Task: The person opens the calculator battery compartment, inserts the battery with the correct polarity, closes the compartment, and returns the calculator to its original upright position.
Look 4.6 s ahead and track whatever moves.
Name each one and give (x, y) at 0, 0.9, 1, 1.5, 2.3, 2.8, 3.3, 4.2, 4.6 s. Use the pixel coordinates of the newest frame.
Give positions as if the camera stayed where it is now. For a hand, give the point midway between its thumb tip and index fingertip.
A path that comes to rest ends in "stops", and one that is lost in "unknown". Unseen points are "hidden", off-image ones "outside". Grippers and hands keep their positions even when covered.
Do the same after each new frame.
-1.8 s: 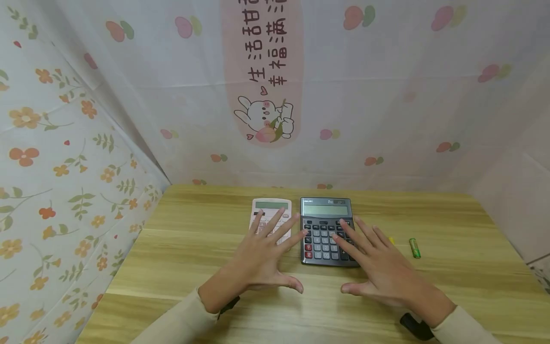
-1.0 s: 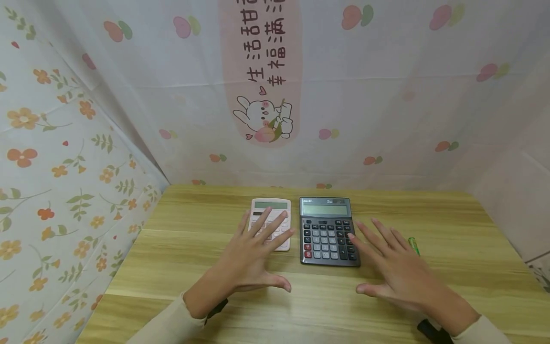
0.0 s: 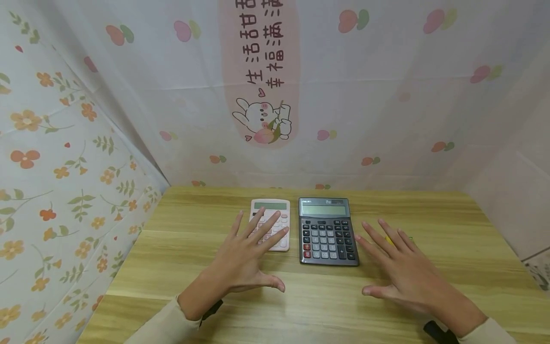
left hand: (288, 259) (290, 244) (295, 245) (308, 244) (311, 246) (309, 248) stops
right hand: (362, 264) (366, 239) (365, 233) (357, 212) (352, 197) (349, 199) (349, 200) (353, 203) (360, 207)

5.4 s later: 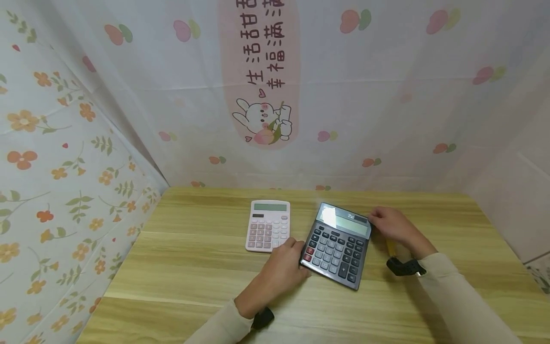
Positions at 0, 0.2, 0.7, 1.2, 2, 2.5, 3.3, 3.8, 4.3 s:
dark gray calculator: (337, 244) (338, 245) (338, 245) (340, 246) (340, 244) (338, 237) (334, 229) (333, 223) (334, 221)
left hand: (309, 261) (313, 263) (315, 265) (313, 263) (314, 254) (313, 247) (311, 236) (310, 229) (311, 228)

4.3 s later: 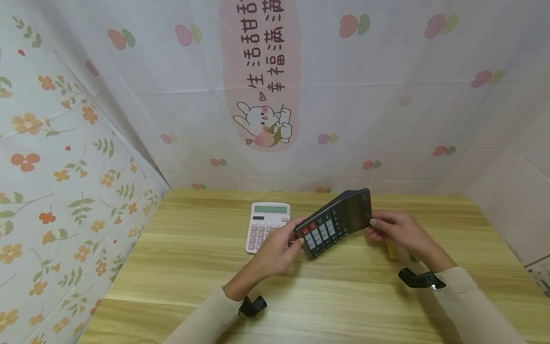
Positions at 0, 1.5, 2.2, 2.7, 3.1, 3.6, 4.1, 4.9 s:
dark gray calculator: (333, 224) (342, 242) (339, 245) (336, 251) stops
black battery cover: hidden (354, 233) (357, 239) (354, 244) (353, 245) (353, 246) stops
left hand: (311, 231) (316, 252) (308, 255) (308, 264) (310, 262) (311, 261) (313, 263) (316, 263)
right hand: (373, 220) (370, 233) (371, 237) (372, 242) (370, 244) (369, 246) (369, 249) (370, 251)

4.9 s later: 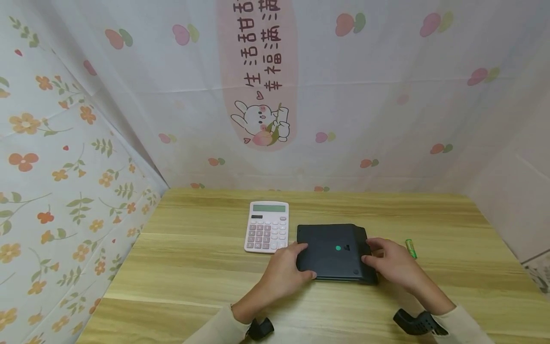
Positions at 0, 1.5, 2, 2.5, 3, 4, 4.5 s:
left hand: (314, 261) (314, 260) (312, 259) (318, 259) (323, 252) (335, 255) (336, 256)
right hand: (368, 249) (370, 251) (370, 252) (366, 250) (354, 241) (350, 237) (349, 236)

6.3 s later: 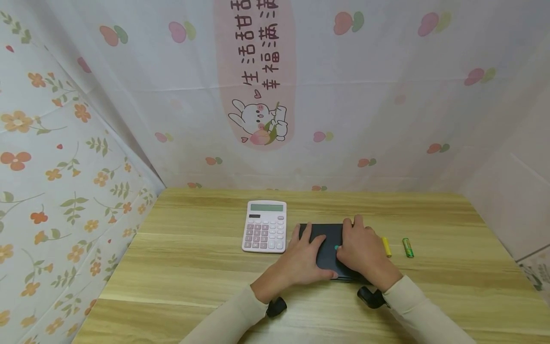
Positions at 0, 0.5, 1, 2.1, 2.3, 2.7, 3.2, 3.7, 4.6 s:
right hand: (348, 238) (355, 237) (352, 244) (347, 249) (347, 249) (346, 249) (345, 249) (346, 248) (344, 252)

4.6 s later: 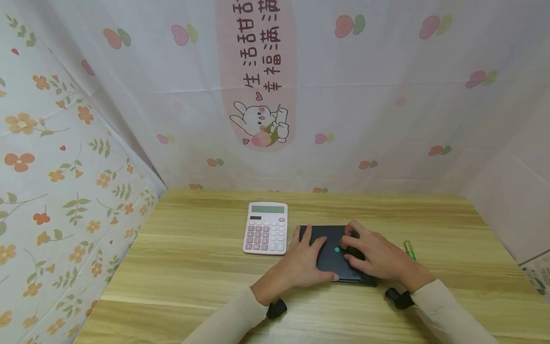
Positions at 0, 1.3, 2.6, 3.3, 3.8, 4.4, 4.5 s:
right hand: (345, 255) (351, 256) (353, 250) stops

